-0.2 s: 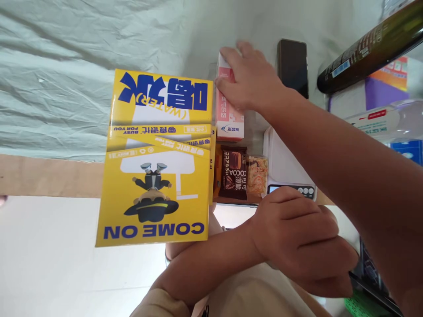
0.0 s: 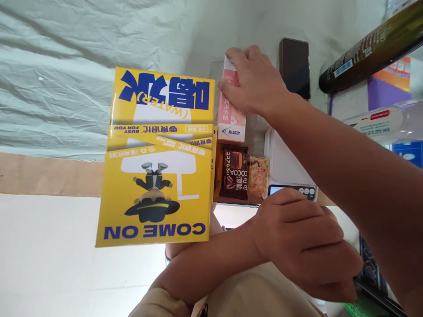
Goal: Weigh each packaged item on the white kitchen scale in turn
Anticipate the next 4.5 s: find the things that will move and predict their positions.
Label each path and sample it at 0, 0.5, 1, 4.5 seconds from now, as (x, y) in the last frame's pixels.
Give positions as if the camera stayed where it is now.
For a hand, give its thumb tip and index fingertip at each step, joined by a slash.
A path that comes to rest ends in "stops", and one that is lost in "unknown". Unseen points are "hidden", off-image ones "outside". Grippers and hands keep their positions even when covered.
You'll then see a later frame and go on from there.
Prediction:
left hand: (337, 249)/(331, 253) (356, 246)/(341, 252) (420, 235)/(414, 220) (325, 173)/(315, 170)
right hand: (223, 85)/(226, 57) (365, 159)/(353, 136) (402, 223)/outside (357, 204)/(343, 179)

